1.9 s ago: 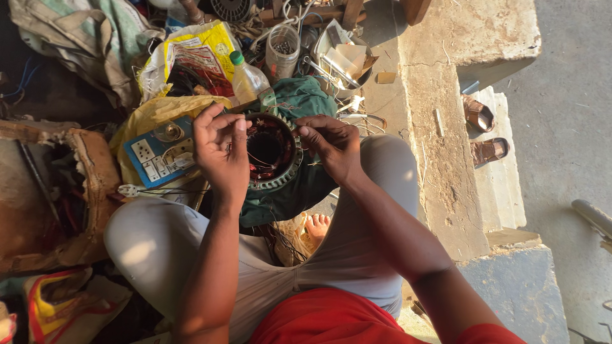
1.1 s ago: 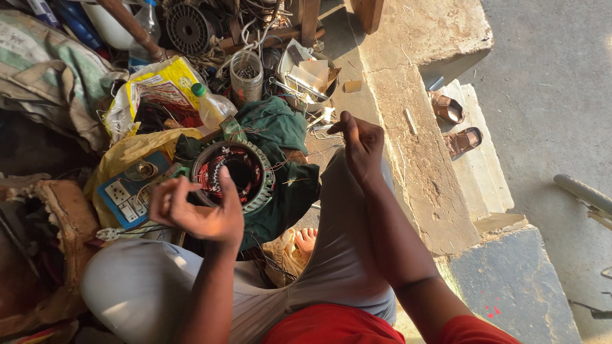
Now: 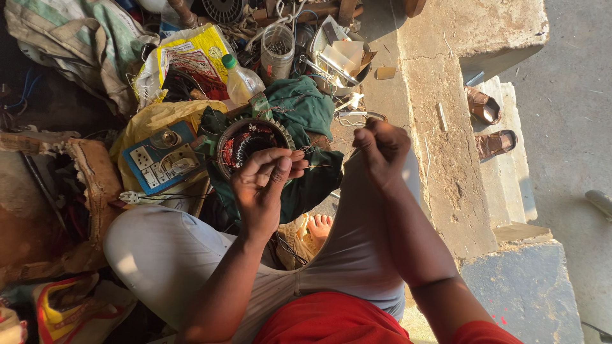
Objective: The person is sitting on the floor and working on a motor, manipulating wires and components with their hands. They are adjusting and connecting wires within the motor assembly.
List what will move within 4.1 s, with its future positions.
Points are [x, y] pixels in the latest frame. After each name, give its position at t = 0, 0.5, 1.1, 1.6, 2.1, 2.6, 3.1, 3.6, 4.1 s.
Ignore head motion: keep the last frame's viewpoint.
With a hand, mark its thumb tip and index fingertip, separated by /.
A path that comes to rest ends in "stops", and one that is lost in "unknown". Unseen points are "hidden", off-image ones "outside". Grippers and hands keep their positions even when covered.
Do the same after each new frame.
thin copper motor lead wires: [323, 149] [318, 163] [259, 133] [262, 137] [257, 166] [252, 175] [296, 176] [297, 176] [294, 180]
left hand: [285, 163]/[288, 153] [275, 148]/[238, 112] [214, 138]/[223, 136] [208, 142]/[221, 139] [215, 148]/[217, 134] [224, 170]/[216, 158] [297, 195]/[295, 184] [274, 188]/[273, 182] [279, 196]/[277, 186]
right hand: [359, 130]/[361, 146] [406, 94]/[394, 84] [295, 126]/[294, 128] [305, 125]/[303, 122] [281, 174]/[283, 164] [270, 175]/[267, 170] [287, 201]/[272, 184] [324, 181]/[317, 173] [307, 190]/[303, 185]

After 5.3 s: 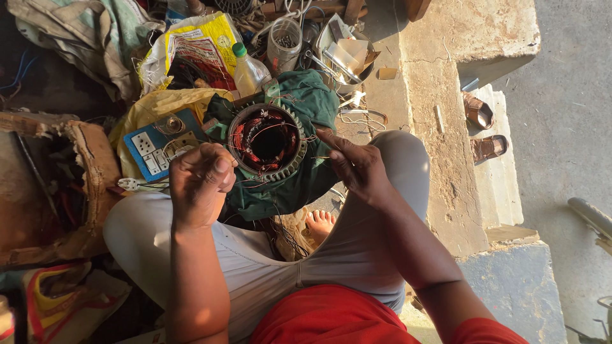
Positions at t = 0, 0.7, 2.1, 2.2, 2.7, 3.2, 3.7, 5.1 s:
thin copper motor lead wires: [287, 148] [273, 154] [334, 153] [337, 160] [315, 182] [221, 141] [329, 171] [324, 170]
left hand: [223, 163]/[228, 166] [233, 159]/[235, 158] [331, 191]/[324, 155] [304, 179]/[289, 143] [258, 120]/[251, 109] [184, 126]/[185, 117] [214, 134]/[157, 124] [277, 124]/[277, 107]
right hand: [330, 154]/[319, 130] [372, 129]/[349, 125] [355, 142]/[353, 136] [359, 152]/[357, 147] [336, 183]/[331, 180] [341, 175]/[334, 169] [343, 172]/[333, 167] [337, 167]/[333, 163]

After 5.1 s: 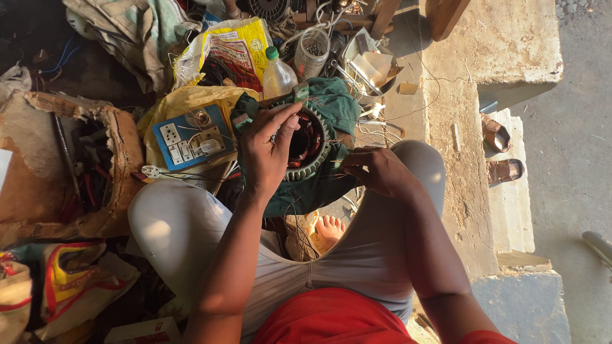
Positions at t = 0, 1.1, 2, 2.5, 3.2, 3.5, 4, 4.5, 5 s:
black two-wire test cable with white plug: [189, 178] [189, 178] [189, 178] [189, 178] [189, 178] [223, 189] [207, 208] outside outside
thin copper motor lead wires: [335, 170] [328, 164] [335, 146] [341, 151] [335, 160] stops
left hand: [295, 121]/[296, 106] [262, 141]/[266, 157] [259, 133]/[241, 103] [13, 183]/outside [183, 194]/[179, 192] [186, 193]/[182, 191] [110, 206]/[105, 208] [124, 302]/[116, 295] [24, 307]/[15, 312]
right hand: [347, 170]/[343, 166] [348, 159]/[339, 149] [360, 151]/[346, 138] [373, 138]/[367, 130] [379, 130]/[372, 128] [374, 133]/[368, 133] [369, 181]/[360, 187] [295, 263]/[277, 298] [531, 218]/[508, 224]

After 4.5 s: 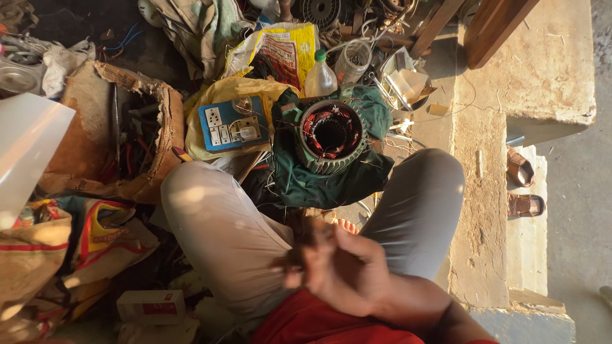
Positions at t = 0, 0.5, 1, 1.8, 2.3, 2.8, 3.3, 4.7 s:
black two-wire test cable with white plug: [282, 266] [274, 255] [330, 187] [319, 187] [283, 218] [276, 197] [285, 197] [334, 217]
left hand: [164, 245]/[158, 237] [66, 241]/[57, 243] [130, 153]/[97, 157] [91, 138]/[82, 138] [201, 127]/[210, 106] [198, 114]/[216, 102] [210, 124]/[215, 109] [303, 224]/[299, 228]
right hand: [341, 217]/[324, 242] [557, 220]/[535, 222] [508, 244]/[484, 220] [522, 257]/[511, 248] [384, 265]/[380, 261] [350, 244]/[347, 240] [346, 249]/[342, 242] [371, 218]/[373, 216]

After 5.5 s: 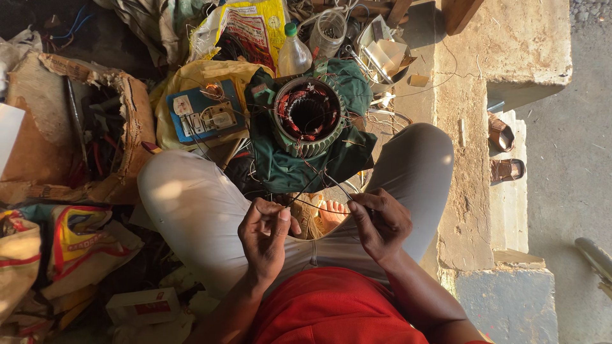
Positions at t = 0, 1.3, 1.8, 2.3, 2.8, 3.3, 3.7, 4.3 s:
black two-wire test cable with white plug: [306, 204] [286, 205] [288, 204] [294, 201] [296, 199] [299, 198] [305, 198] [312, 197]
left hand: [287, 212]/[282, 215] [198, 138]/[200, 146] [197, 139]/[200, 145] [244, 144]/[238, 149] [255, 130]/[248, 137] [251, 130]/[248, 134] [250, 128]/[244, 133] [245, 135]/[238, 142]
right hand: [351, 201]/[355, 197] [344, 169]/[346, 166] [345, 170]/[347, 166] [344, 172]/[346, 167] [346, 168]/[348, 165] [345, 169]/[348, 165] [346, 168]/[350, 162] [363, 188]/[366, 183]

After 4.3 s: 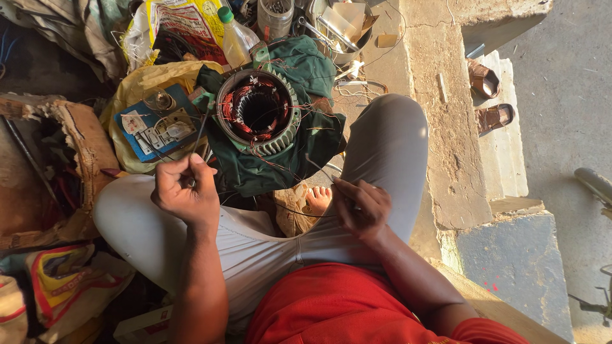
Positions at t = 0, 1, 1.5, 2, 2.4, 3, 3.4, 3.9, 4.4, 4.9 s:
left hand: [196, 154]/[191, 163] [219, 184]/[211, 191] [215, 184]/[207, 191] [216, 183]/[206, 192] [218, 183]/[208, 191] [228, 180]/[221, 189] [224, 179]/[218, 187] stops
right hand: [335, 185]/[336, 181] [357, 170]/[362, 166] [356, 168]/[361, 165] [357, 169]/[362, 164] [356, 159]/[359, 154] stops

